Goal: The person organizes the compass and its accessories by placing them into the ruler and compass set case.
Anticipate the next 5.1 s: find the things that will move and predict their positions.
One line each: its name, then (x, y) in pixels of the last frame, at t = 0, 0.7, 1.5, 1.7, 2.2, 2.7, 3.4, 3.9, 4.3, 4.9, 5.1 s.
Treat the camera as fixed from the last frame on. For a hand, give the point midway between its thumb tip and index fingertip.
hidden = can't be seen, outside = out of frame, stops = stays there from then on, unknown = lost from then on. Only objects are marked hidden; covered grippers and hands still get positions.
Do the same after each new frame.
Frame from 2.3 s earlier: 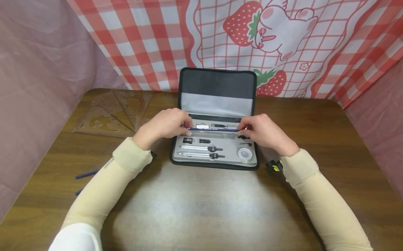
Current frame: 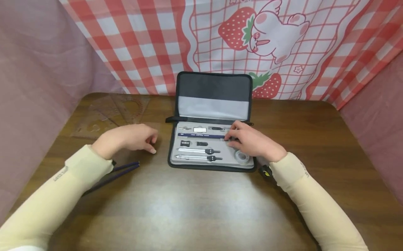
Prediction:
dark blue pencil: (116, 169) (108, 171) (137, 150) (159, 142) (197, 131) (203, 129) (207, 133) (206, 135) stops
left hand: (159, 147) (129, 165) (157, 146) (179, 141) (216, 135) (216, 132) (195, 135) (190, 135) stops
right hand: (231, 142) (231, 142) (230, 142) (230, 142) (228, 138) (231, 132) (235, 134) (232, 135) (231, 139) (229, 141) (229, 142)

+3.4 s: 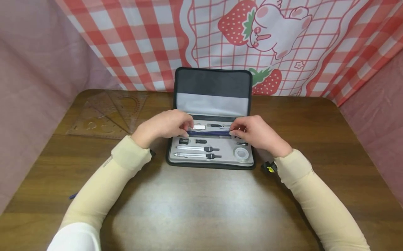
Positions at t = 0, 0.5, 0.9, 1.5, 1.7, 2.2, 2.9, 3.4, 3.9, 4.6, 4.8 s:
dark blue pencil: (73, 197) (73, 197) (73, 197) (73, 197) (73, 197) (73, 197) (73, 197) (73, 197) (73, 197) (105, 181) (107, 180)
left hand: (194, 133) (189, 133) (189, 132) (189, 132) (189, 132) (190, 132) (190, 132) (190, 132) (189, 132) (125, 170) (123, 175)
right hand: (234, 133) (231, 134) (230, 137) (229, 139) (229, 140) stops

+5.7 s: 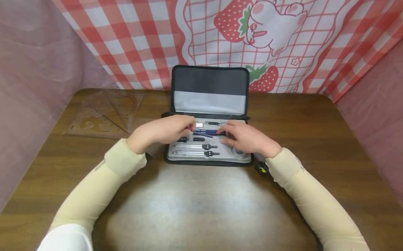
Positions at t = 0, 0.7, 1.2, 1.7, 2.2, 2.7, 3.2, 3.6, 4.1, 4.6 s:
dark blue pencil: (183, 130) (198, 128) (204, 130) (205, 131) (206, 129) (205, 132) (204, 132) (204, 133) (204, 128) (201, 131)
left hand: (195, 133) (209, 130) (194, 133) (191, 129) (191, 127) (183, 129) stops
right hand: (223, 138) (226, 132) (237, 129) (233, 135) (237, 132) (237, 131) (236, 132) (235, 132) (235, 123) (230, 128)

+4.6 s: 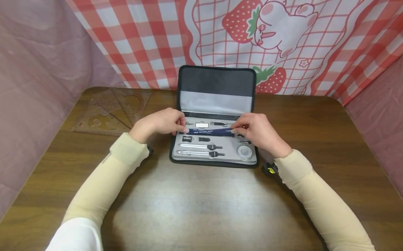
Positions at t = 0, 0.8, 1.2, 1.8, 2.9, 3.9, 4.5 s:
clear straight ruler: (132, 123) (132, 123) (132, 123) (132, 123) (139, 124) (163, 85) (187, 75)
left hand: (189, 129) (188, 130) (188, 131) (188, 132) (150, 116) (168, 88) (191, 72)
right hand: (236, 129) (233, 139) (233, 140) stops

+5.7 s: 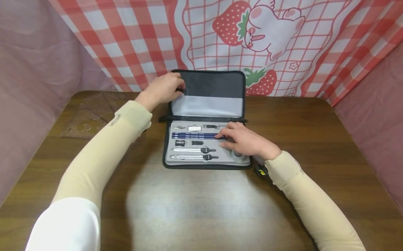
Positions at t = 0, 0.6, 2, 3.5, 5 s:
clear plastic protractor: (95, 105) hidden (99, 105) (190, 80) (192, 94)
left hand: (187, 92) (158, 80) (100, 104) (192, 70) (202, 87)

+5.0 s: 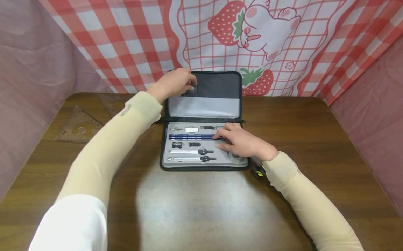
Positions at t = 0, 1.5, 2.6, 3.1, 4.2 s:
clear set square: (115, 104) (121, 110) (130, 112) stops
left hand: (198, 87) (125, 103) (129, 106) (129, 109) (125, 109)

